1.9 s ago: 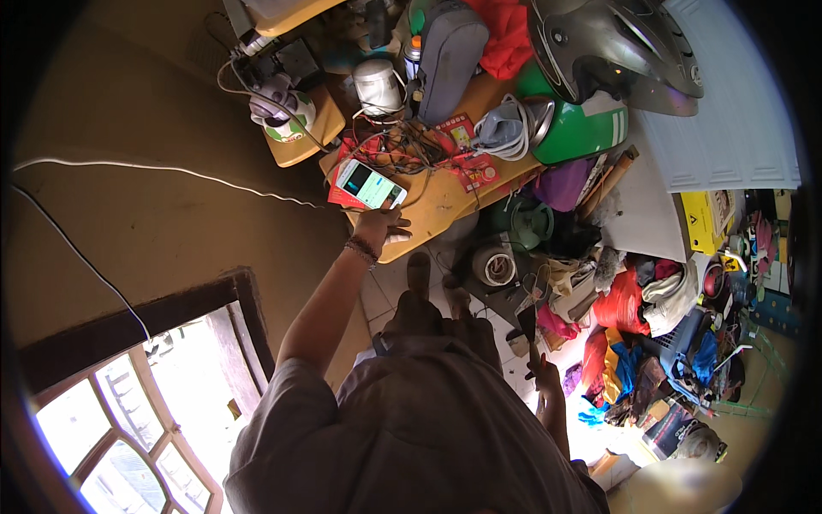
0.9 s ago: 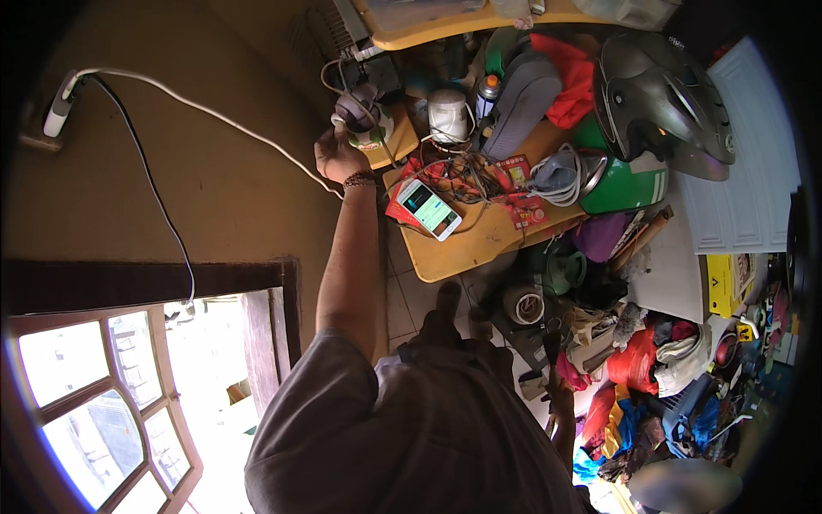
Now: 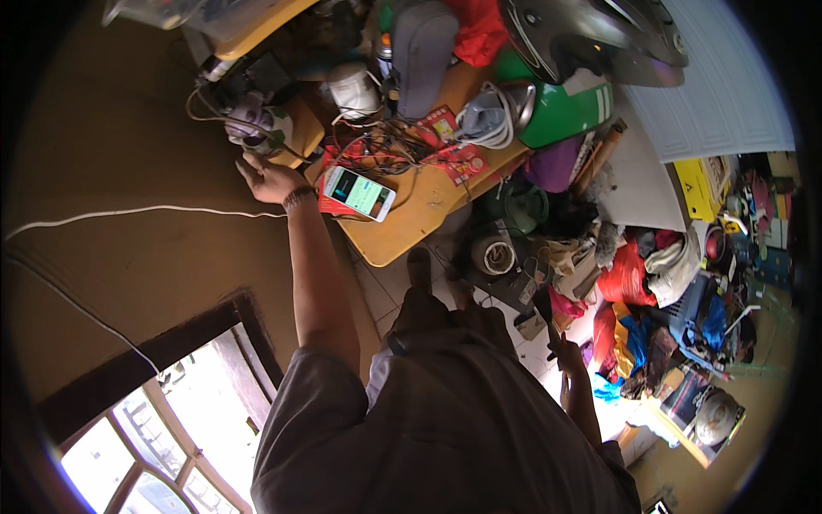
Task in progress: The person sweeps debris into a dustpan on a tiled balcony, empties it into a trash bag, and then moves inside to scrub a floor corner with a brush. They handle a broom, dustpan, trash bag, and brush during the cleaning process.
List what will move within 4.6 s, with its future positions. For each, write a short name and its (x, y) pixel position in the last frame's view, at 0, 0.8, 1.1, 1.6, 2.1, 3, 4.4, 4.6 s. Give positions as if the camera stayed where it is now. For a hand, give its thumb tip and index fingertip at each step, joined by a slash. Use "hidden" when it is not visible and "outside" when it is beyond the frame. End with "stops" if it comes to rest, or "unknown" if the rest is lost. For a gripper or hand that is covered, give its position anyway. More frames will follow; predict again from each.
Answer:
paintbrush with orange-tipped handle: (554, 334) (594, 347) (583, 400) (578, 456) (570, 430) (577, 437) (573, 489) (599, 488)
metal scraper with pale handle: (543, 308) (519, 305) (508, 280) (602, 368) (573, 424) (580, 433) (572, 484) (604, 481)
black sandpaper sheet with printed beige back: (529, 324) (529, 324) (529, 324) (529, 324) (529, 324) hidden (679, 484) (696, 489)
left hand: (247, 154)/(238, 157) (502, 311)/(495, 304) (505, 296)/(490, 303) (595, 377)/(588, 373) (564, 425)/(572, 416) (579, 336)/(595, 322) (686, 479)/(687, 481) (701, 486)/(702, 490)
right hand: (550, 343)/(551, 350) (587, 344)/(576, 351) (598, 403)/(588, 400) (588, 460)/(579, 458) (575, 422)/(572, 422) (581, 431)/(577, 433) (578, 484)/(573, 485) (609, 484)/(605, 484)

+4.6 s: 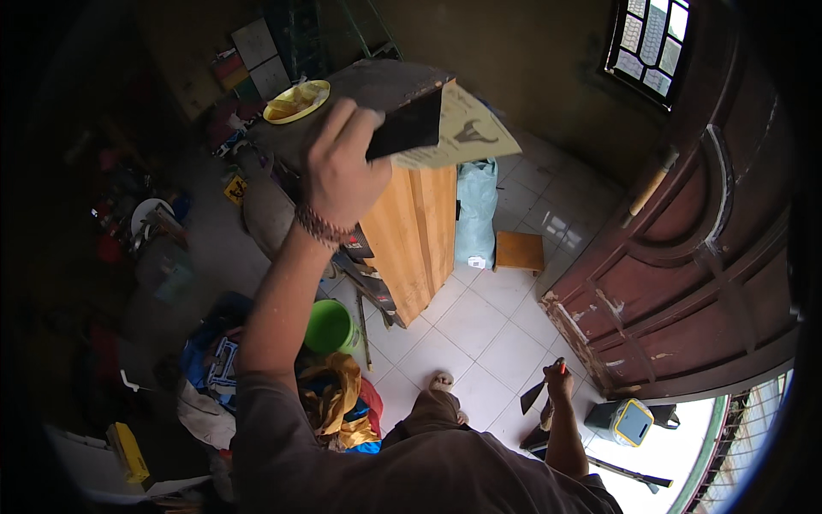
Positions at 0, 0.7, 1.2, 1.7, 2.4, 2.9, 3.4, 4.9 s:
paintbrush with orange-tipped handle: (554, 396) (592, 198) (441, 74) (381, 61) hidden hidden hidden hidden
metal scraper with pale handle: (537, 391) (575, 197) (404, 76) hidden hidden hidden hidden hidden
black sandpaper sheet with printed beige back: (437, 128) (408, 87) (410, 91) (395, 98) hidden hidden hidden hidden
left hand: (371, 146)/(378, 124) (422, 112)/(406, 98) (406, 123)/(395, 100) (376, 131)/(369, 109) (496, 194)/(515, 213) (567, 262)/(560, 280) (633, 479)/(646, 464) (625, 501)/(631, 499)
right hand: (548, 368)/(552, 370) (584, 176)/(586, 178) (413, 36)/(414, 42) (377, 66)/(364, 72) (498, 172)/(503, 164) (528, 439)/(527, 447) (429, 458)/(422, 461) (643, 470)/(638, 478)

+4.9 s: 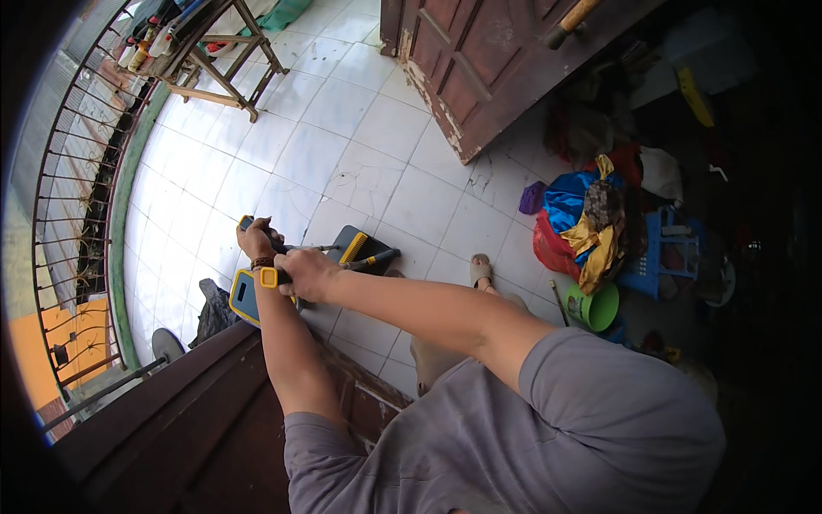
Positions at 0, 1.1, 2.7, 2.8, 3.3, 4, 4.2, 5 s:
grey and yellow broom with metal handle: (331, 269) (548, 242) (546, 125) (533, 130) (540, 158) (527, 164) (526, 150) (472, 138)
left hand: (266, 217)/(253, 219) (536, 63)/(519, 50) (536, 146)/(525, 139) (490, 161)/(478, 163) (433, 116)/(422, 128) (404, 147)/(394, 161) (391, 157)/(381, 173) (535, 128)/(526, 132)
right hand: (286, 292)/(284, 273) (620, 275)/(609, 252) (573, 115)/(569, 117) (567, 126)/(563, 128) (581, 152)/(580, 154) (570, 150)/(566, 152) (579, 143)/(575, 144) (525, 141)/(522, 147)

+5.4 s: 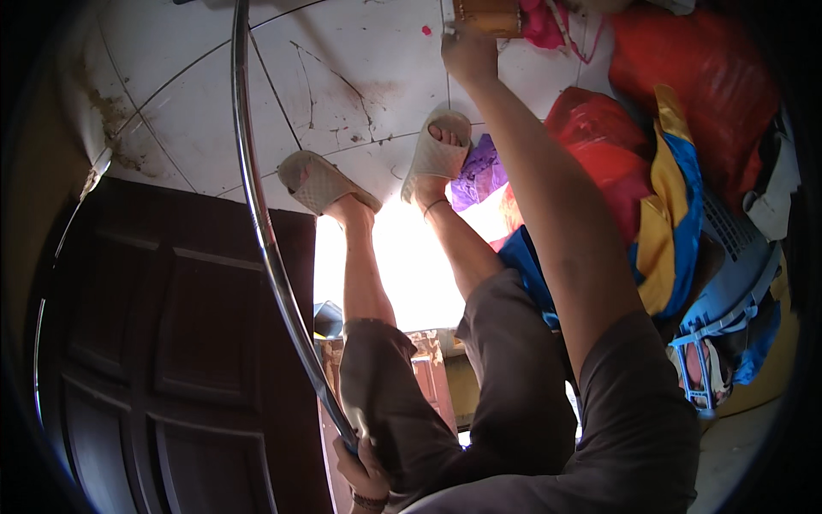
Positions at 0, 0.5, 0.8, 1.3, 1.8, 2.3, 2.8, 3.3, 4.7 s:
grey and yellow broom with metal handle: (261, 225) (267, 221) (279, 202) (271, 204) (264, 206) (270, 202) (272, 210) (273, 209) (303, 293)
brown leather wallet: (488, 15) (488, 15) (488, 15) (488, 15) outside (547, 17) (614, 89) hidden hidden
tiny yellow object: hidden outside (404, 22) hidden hidden hidden hidden hidden hidden
left hand: (360, 439)/(356, 435) (363, 434)/(354, 424) (366, 430)/(361, 423) (361, 427)/(359, 421) (357, 421)/(355, 420) (356, 423)/(352, 422) (355, 416)/(346, 411) (360, 419)/(353, 417) (358, 475)/(339, 471)
right hand: (443, 35)/(445, 29) outside (400, 21)/(391, 22) (354, 51)/(356, 37) (487, 14)/(483, 22) (573, 51)/(581, 62) (633, 117)/(640, 118) unknown

